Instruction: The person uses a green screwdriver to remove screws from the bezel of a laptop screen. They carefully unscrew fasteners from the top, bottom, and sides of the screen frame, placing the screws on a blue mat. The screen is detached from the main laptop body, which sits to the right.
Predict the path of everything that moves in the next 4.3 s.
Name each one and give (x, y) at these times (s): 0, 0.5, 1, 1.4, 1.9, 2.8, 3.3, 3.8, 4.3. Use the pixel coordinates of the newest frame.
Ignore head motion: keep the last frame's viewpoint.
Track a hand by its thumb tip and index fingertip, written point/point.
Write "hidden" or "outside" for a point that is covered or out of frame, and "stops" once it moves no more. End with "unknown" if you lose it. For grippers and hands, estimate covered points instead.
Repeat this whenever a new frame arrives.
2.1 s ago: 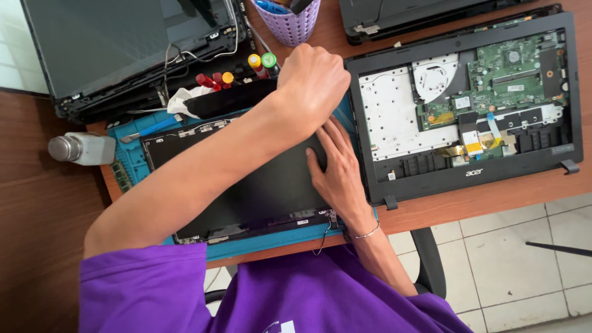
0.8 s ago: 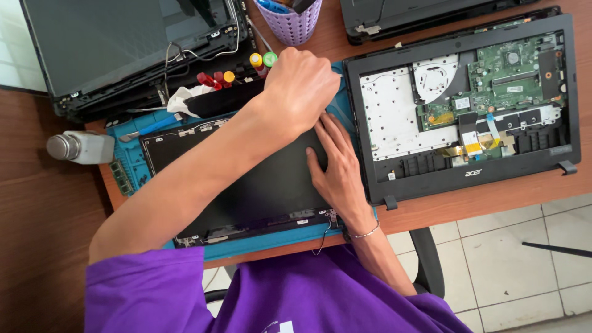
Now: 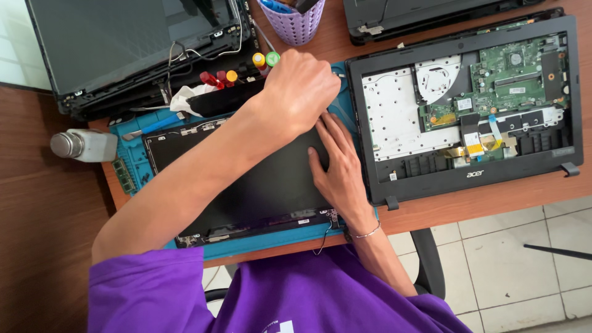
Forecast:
green precision screwdriver: hidden hidden hidden hidden (234, 138) (131, 253) (132, 253) (130, 253) (123, 258)
left hand: (305, 101)/(306, 98) (307, 97)/(306, 96) (307, 99)/(306, 97) (297, 98)/(297, 97) (239, 141)/(226, 137) (136, 252)/(125, 237) (136, 251)/(124, 231) (133, 250)/(121, 225) (129, 254)/(113, 234)
right hand: (310, 146)/(314, 111) (311, 150)/(316, 117) (312, 152)/(316, 117) (313, 151)/(317, 119) (311, 150)/(315, 118) (209, 223)/(195, 192) (149, 227)/(131, 212) (119, 220)/(111, 215) (132, 224)/(129, 220)

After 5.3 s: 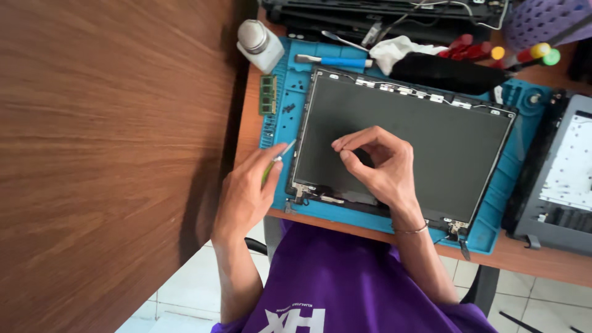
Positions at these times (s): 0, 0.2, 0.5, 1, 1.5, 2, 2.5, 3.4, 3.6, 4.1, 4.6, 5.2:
green precision screwdriver: (274, 163) (279, 159) (283, 150) (338, 175) (395, 182) (437, 184) (541, 166) (564, 108) (563, 109) hidden hidden hidden
tiny black screw: (340, 151) (351, 154) (363, 158) (376, 162) (411, 170) (446, 180) (541, 174) hidden hidden hidden hidden hidden
left hand: (280, 162)/(283, 143) (285, 157)/(285, 133) (288, 147)/(289, 123) (347, 180)/(350, 158) (400, 188)/(404, 172) (430, 193)/(436, 178) (531, 173)/(535, 162) (560, 106)/(547, 103) (552, 106)/(546, 104) (549, 108)/(553, 102) (552, 107)/(555, 99) (554, 113)/(552, 109)
right hand: (343, 153)/(345, 148) (355, 156)/(360, 151) (365, 161)/(373, 156) (385, 164)/(398, 162) (419, 174)/(436, 173) (461, 184)/(473, 187) (502, 172)/(521, 165) (492, 154)/(544, 125) (491, 152)/(546, 124) (483, 154)/(538, 128) (502, 151)/(562, 122) (503, 155)/(562, 125)

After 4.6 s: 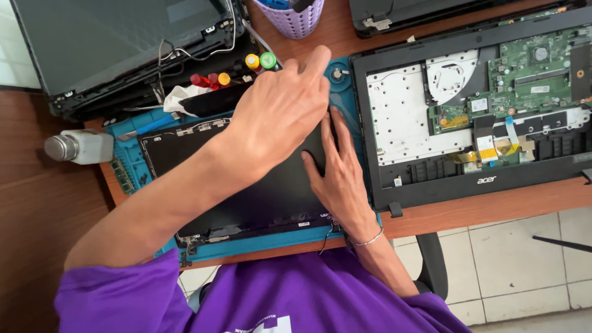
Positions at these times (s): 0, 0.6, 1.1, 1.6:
left hand: (301, 98)/(296, 92) (311, 99)/(306, 97) (322, 102)/(319, 100) (315, 99)/(312, 95)

